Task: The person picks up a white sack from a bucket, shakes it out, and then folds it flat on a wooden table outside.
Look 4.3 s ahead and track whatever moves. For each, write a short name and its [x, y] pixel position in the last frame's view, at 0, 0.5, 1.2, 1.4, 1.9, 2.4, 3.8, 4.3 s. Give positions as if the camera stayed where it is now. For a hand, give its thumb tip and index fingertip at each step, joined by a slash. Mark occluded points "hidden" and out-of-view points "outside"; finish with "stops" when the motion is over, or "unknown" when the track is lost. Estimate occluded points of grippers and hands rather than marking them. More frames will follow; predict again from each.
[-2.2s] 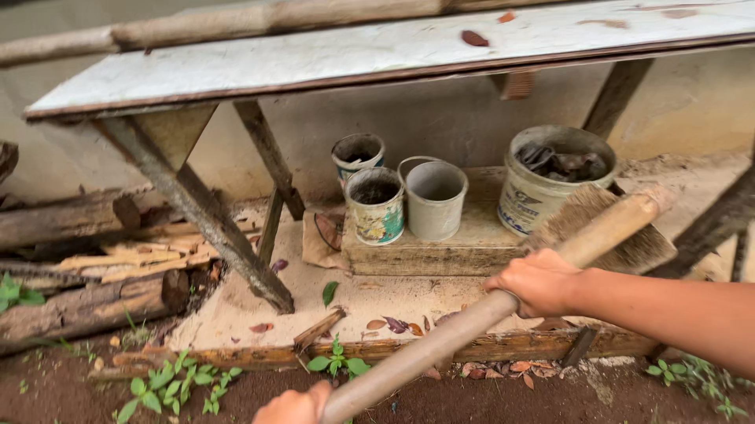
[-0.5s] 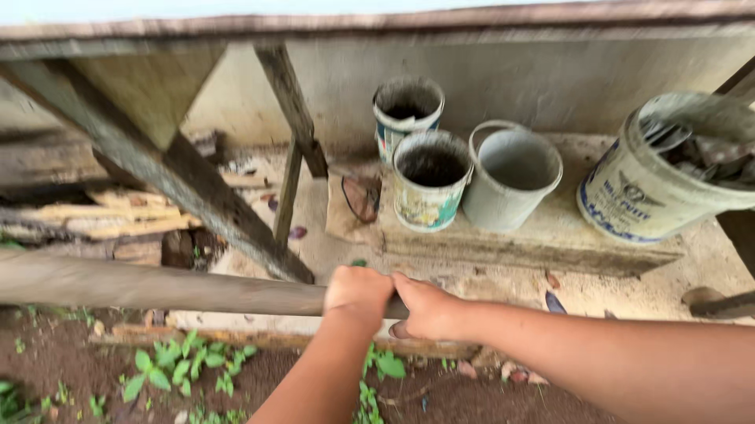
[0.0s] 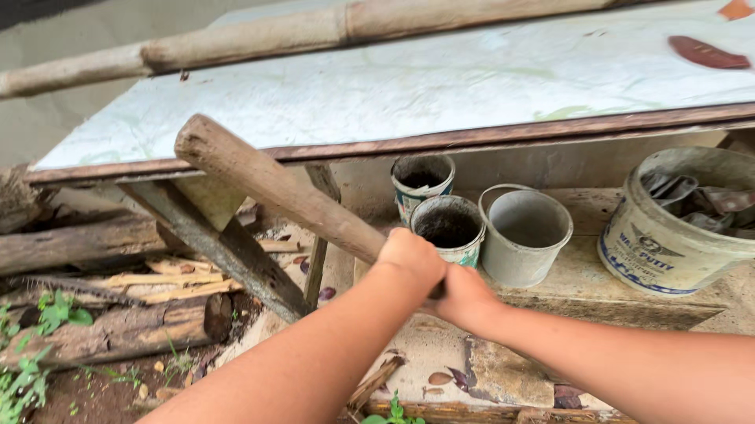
hoe with a long wooden handle: [454, 294] [447, 313] [411, 311] [425, 299] [436, 316] [408, 370] [425, 353] [476, 319]
left hand: [424, 279]/[424, 270] [374, 287]/[378, 262] [317, 298]/[318, 286] [343, 288]/[334, 277] [336, 311]/[348, 279] [316, 362]/[310, 334] [277, 307]/[288, 282] [387, 306]/[391, 276]
right hand: [421, 308]/[430, 285] [412, 322]/[406, 269] [395, 327]/[393, 309] [425, 311]/[414, 298] [438, 337]/[422, 301] [404, 394]/[401, 372] [420, 367]/[407, 324] [472, 334]/[455, 296]

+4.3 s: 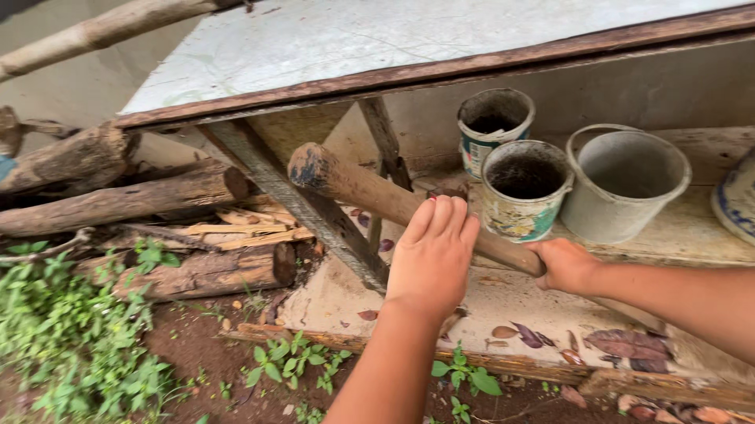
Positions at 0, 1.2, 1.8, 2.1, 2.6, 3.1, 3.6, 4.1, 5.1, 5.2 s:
hoe with a long wooden handle: [554, 271] [522, 245] [452, 228] [436, 239] [484, 262] [534, 261] [550, 233] [543, 222] [448, 221] [445, 220]
left hand: [457, 253]/[462, 220] [292, 106]/[300, 116] [290, 139]/[301, 150] [309, 110]/[318, 123] [270, 167]/[276, 170] [302, 155]/[312, 165] [366, 154]/[378, 162] [361, 130]/[371, 135] [353, 135]/[363, 151] [382, 156]/[385, 159]
right hand: [541, 287]/[522, 246] [467, 273]/[467, 220] [455, 250]/[444, 231] [469, 271]/[457, 262] [497, 297]/[505, 280] [561, 300]/[550, 277] [512, 257]/[502, 212] [525, 225]/[530, 183] [407, 229]/[425, 184] [416, 232]/[431, 190]

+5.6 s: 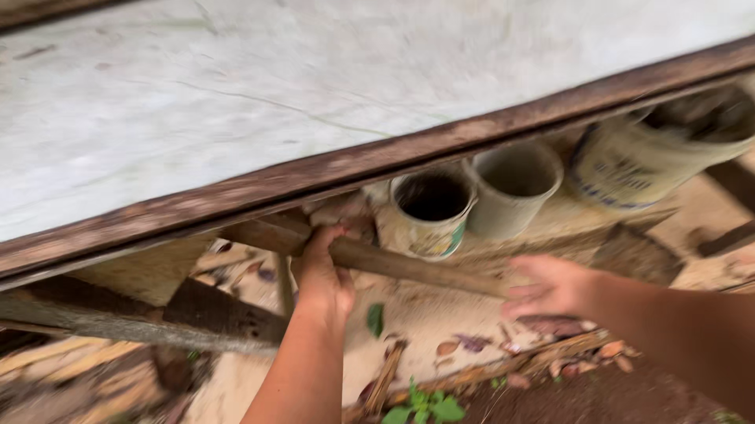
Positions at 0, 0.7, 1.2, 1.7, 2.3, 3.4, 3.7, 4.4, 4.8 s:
hoe with a long wooden handle: [454, 278] [459, 287] [479, 282] [489, 280] [496, 281] [597, 245] [619, 247] [651, 234] [643, 251]
left hand: [335, 229]/[328, 229] [339, 247]/[324, 239] [346, 233]/[334, 224] [355, 233]/[339, 224] [373, 230]/[352, 217] [535, 185]/[534, 192] [539, 178]/[531, 200] [640, 165]/[602, 154] [640, 207]/[616, 190]
right hand: [508, 261]/[508, 268] [474, 273]/[467, 281] [473, 264]/[464, 269] [436, 295]/[439, 255] [507, 270]/[496, 297] [619, 254]/[602, 264] [607, 246]/[596, 250] [625, 233]/[618, 233] [626, 260]/[625, 258]

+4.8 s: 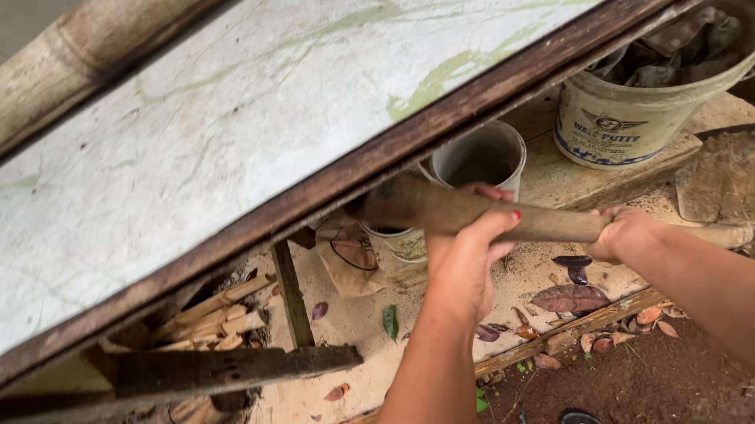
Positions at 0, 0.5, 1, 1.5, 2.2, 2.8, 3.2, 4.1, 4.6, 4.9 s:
hoe with a long wooden handle: [596, 227] [698, 238] outside outside hidden outside hidden outside outside outside
left hand: [513, 214]/[493, 194] [612, 243]/[579, 216] [614, 338]/[565, 330] unknown
right hand: [615, 221]/[612, 220] [680, 211]/[674, 221] [724, 240]/[714, 240] outside unknown

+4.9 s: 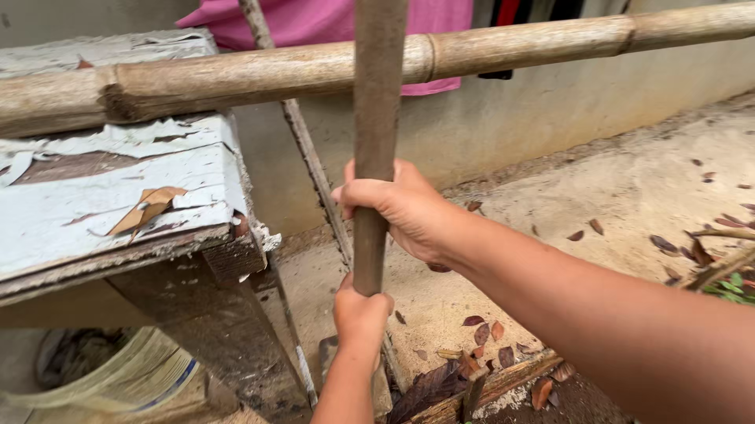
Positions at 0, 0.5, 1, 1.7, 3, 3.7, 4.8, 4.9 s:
hoe with a long wooden handle: [368, 277] [401, 253] [416, 247] [420, 230] [356, 197] [380, 261] outside outside
left hand: [388, 302]/[378, 278] [417, 262]/[395, 252] [435, 270]/[416, 242] [437, 244]/[425, 218] [374, 209]/[362, 182] [394, 284]/[377, 241] outside/[315, 406] outside
right hand: [338, 190]/[355, 189] [387, 193]/[399, 177] [419, 186]/[434, 182] [428, 190]/[433, 172] [339, 140]/[346, 120] [378, 141]/[397, 153] [361, 108]/[355, 133] [275, 155]/[274, 175]

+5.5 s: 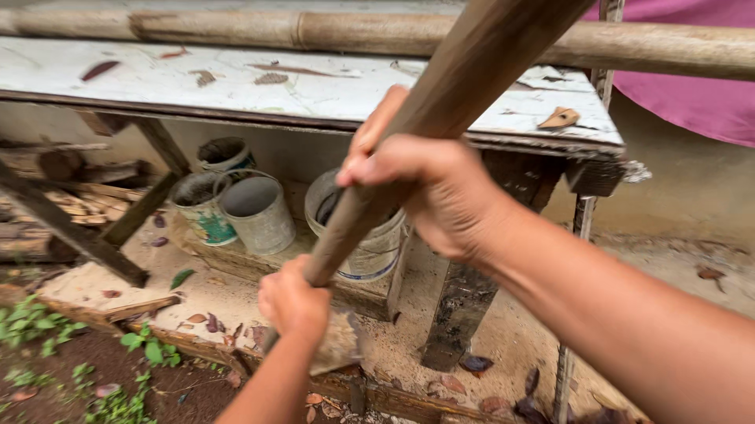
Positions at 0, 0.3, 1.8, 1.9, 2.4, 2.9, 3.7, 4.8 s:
hoe with a long wooden handle: [316, 273] [299, 267] [301, 280] [304, 286] [270, 291] [191, 293] [174, 268] [180, 248]
left hand: [332, 288]/[319, 266] [323, 282]/[307, 263] [327, 278]/[333, 282] [336, 280]/[342, 284] [301, 286]/[305, 287] [228, 279]/[229, 280] [202, 273]/[199, 272] [205, 245]/[212, 245]
right hand: [371, 168]/[383, 159] [300, 221]/[320, 210] [374, 274]/[401, 242] [373, 283]/[397, 251] [345, 315]/[362, 295] [281, 313]/[293, 299] [243, 267]/[246, 253] [233, 233]/[237, 228]

